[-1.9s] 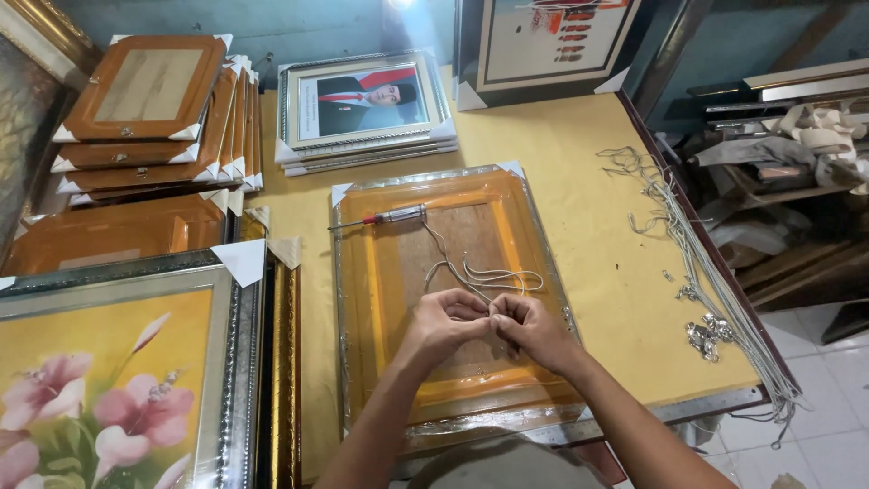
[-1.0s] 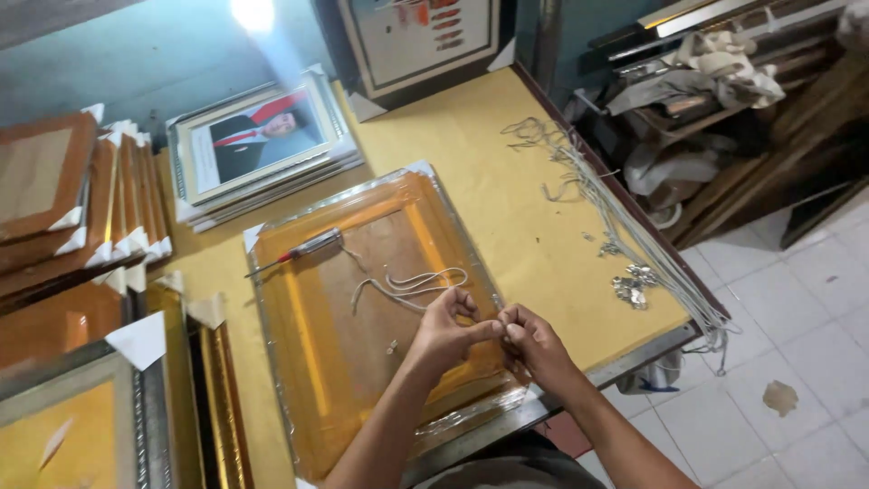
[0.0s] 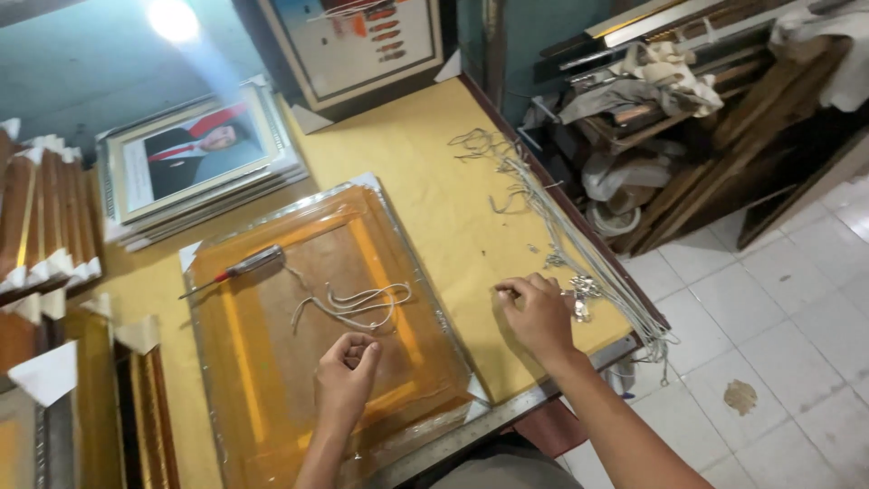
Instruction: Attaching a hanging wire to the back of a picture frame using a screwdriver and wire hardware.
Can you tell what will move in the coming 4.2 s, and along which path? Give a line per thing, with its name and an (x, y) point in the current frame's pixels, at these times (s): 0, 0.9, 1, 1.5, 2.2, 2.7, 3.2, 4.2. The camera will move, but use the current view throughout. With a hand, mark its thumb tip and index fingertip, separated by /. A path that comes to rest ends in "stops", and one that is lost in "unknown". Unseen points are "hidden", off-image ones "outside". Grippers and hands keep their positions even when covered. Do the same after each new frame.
left hand: (375, 346)/(377, 349) (321, 377)/(323, 375) (315, 374)/(318, 367) (298, 375)/(307, 350) (295, 372)/(285, 346) (300, 367)/(291, 345) (291, 369)/(268, 341) (297, 368)/(267, 345)
right hand: (503, 294)/(497, 293) (383, 338)/(398, 334) (376, 341)/(390, 340) (320, 362)/(309, 354) (328, 363)/(320, 355) (304, 376)/(295, 354) (313, 363)/(314, 358) (322, 363)/(326, 359)

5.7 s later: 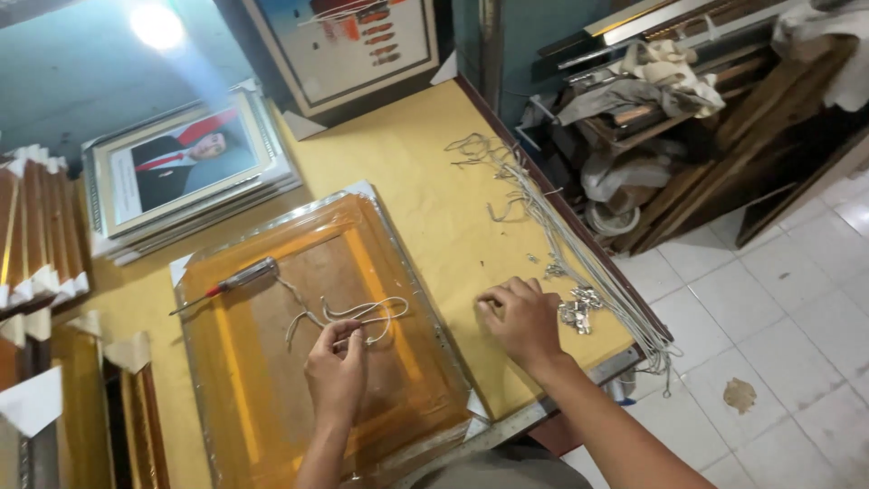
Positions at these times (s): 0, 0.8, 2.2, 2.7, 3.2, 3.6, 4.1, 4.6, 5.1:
length of white hanging cord: (348, 314) (343, 317) (428, 326) (459, 325) (414, 278) (558, 233) (582, 255) hidden hidden
left hand: (359, 332)/(362, 329) (294, 414)/(301, 407) (512, 356)/(517, 383) (539, 360)/(543, 377) (428, 303)/(489, 341) (461, 182)/(471, 188) (508, 157)/(513, 157) (408, 238)/(381, 224) (304, 399)/(312, 378)
right hand: (481, 304)/(480, 306) (359, 335)/(356, 329) (510, 295)/(497, 298) (515, 302)/(506, 316) (443, 272)/(443, 274) (674, 263)/(667, 270) (696, 341)/(691, 344) (508, 308)/(509, 296) (353, 341)/(355, 331)

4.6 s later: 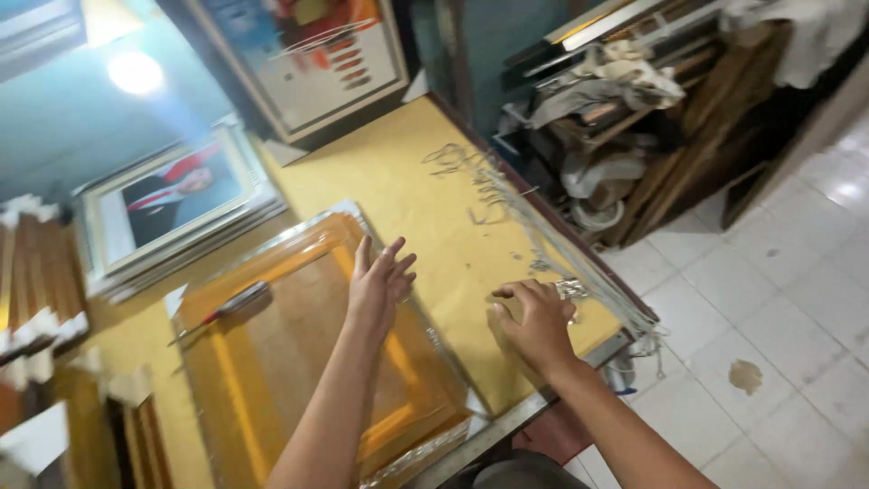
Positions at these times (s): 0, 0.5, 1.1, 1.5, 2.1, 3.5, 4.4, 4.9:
small metal ring hanger: hidden hidden (305, 382) (297, 374) (279, 373) (289, 374) (318, 383) (321, 386)
left hand: (392, 250)/(366, 239) (303, 419)/(311, 398) (261, 417)/(267, 413) (253, 407)/(254, 400) (226, 411)/(221, 412) (239, 402)/(250, 394) (284, 412)/(280, 409) (296, 411)/(291, 409)
right hand: (497, 308)/(497, 297) (348, 357)/(350, 346) (287, 399)/(286, 395) (266, 396)/(260, 384) (243, 395)/(254, 392) (249, 401)/(251, 394) (302, 394)/(297, 388) (302, 401)/(297, 398)

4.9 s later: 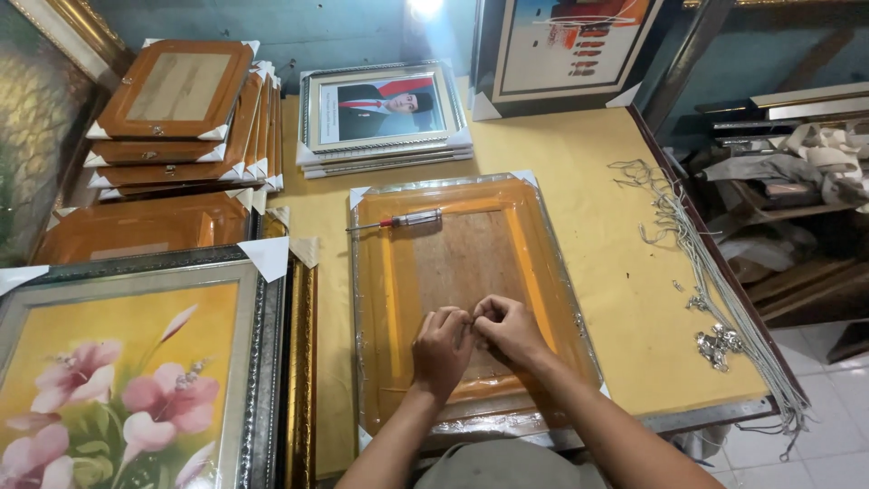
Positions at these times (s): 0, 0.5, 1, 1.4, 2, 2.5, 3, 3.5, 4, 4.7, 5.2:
small metal ring hanger: (472, 321) (470, 313) (475, 314) (474, 309) (481, 301) (483, 298) (486, 293) (492, 298) (495, 298) (507, 311) (552, 318)
left hand: (467, 329)/(468, 326) (462, 320)/(461, 319) (466, 320)/(469, 314) (471, 315)/(469, 307) (475, 308)/(477, 304) (479, 303)/(483, 304) (485, 299)/(487, 298) (485, 302)/(489, 301) (497, 310)/(489, 295) (502, 323)/(500, 305) (545, 321)/(542, 316)
right hand: (478, 323)/(473, 319) (480, 324)/(472, 315) (497, 313)/(488, 310) (499, 306)/(488, 295) (498, 302)/(490, 292) (488, 301)/(486, 290) (494, 294)/(491, 284) (497, 299)/(488, 290) (496, 300)/(498, 297) (508, 319)/(509, 314) (554, 324)/(554, 319)

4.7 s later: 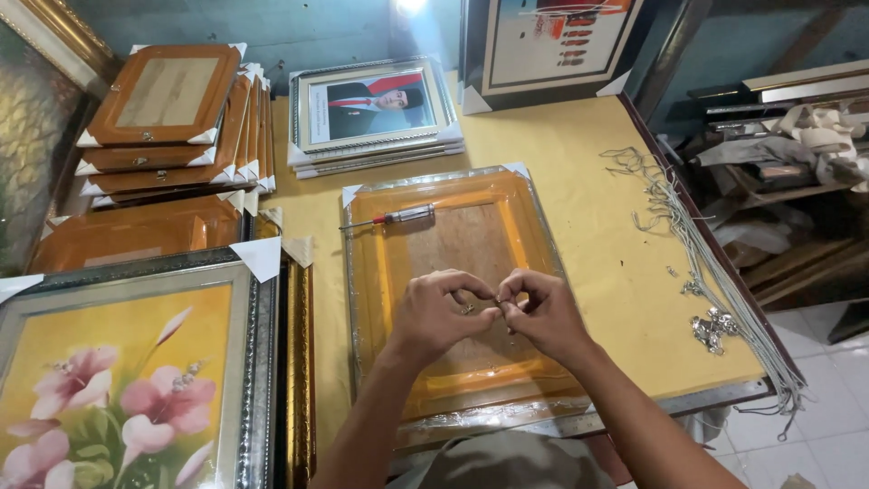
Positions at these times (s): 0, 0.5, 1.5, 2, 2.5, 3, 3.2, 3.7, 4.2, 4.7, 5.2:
small metal ring hanger: (498, 303) (545, 308) (726, 303) hidden hidden hidden hidden hidden hidden hidden hidden
small metal ring hanger: hidden hidden (472, 308) (472, 308) (473, 309) (473, 305) (480, 303) (489, 298) (488, 294) (499, 291) (501, 299)
left hand: (493, 314)/(491, 297) (538, 312)/(535, 306) (636, 310)/(639, 303) (482, 326)/(486, 327) (468, 314)/(471, 311) (465, 312)/(467, 304) (469, 309)/(473, 297) (483, 303)/(487, 293) (484, 300)/(488, 292) (494, 296)/(491, 289) (499, 305)/(493, 281)
right hand: (501, 311)/(501, 305) (547, 314)/(547, 309) (735, 303)/(724, 298) (537, 297)/(530, 294) (503, 300)/(508, 299) (494, 299)/(505, 306) (489, 304)/(497, 296) (497, 296)/(498, 282) (490, 302)/(488, 291) (506, 303)/(502, 283) (503, 304)/(501, 306)

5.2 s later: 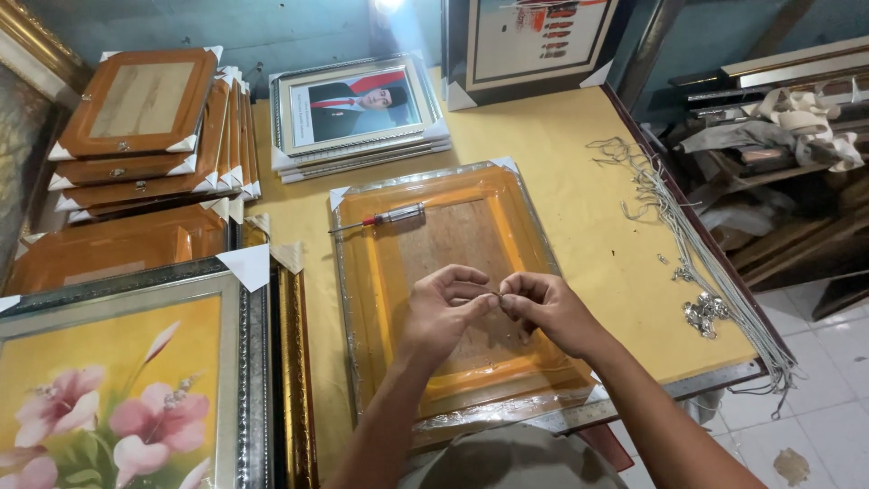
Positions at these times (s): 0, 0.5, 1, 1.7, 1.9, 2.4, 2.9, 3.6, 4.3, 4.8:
large taped orange-backed picture frame: (454, 289) (454, 289) (454, 289) (454, 289) (454, 289) (454, 289) (454, 289) (460, 285) (465, 285) (510, 230)
screwdriver with clear and red handle: (388, 216) (388, 216) (388, 216) (388, 216) (388, 216) (388, 216) (382, 214) (603, 284) (618, 268) hidden
small metal ring hanger: (498, 296) (514, 298) (538, 298) (708, 291) (712, 296) hidden hidden hidden hidden hidden
left hand: (498, 303)/(490, 279) (517, 314)/(508, 277) (541, 300)/(522, 276) (682, 298)/(675, 283) (674, 296)/(670, 287) (498, 271)/(518, 280) (453, 366)/(421, 330) (396, 333)/(343, 316) (374, 300)/(356, 314) (385, 249)/(356, 248)
right hand: (501, 301)/(499, 304) (514, 302)/(513, 303) (545, 305)/(546, 298) (728, 283)/(726, 281) (734, 290)/(725, 288) (578, 266)/(574, 260) (400, 249)/(373, 195) (611, 307)/(616, 289) (587, 263)/(580, 272) (654, 192)/(641, 193)

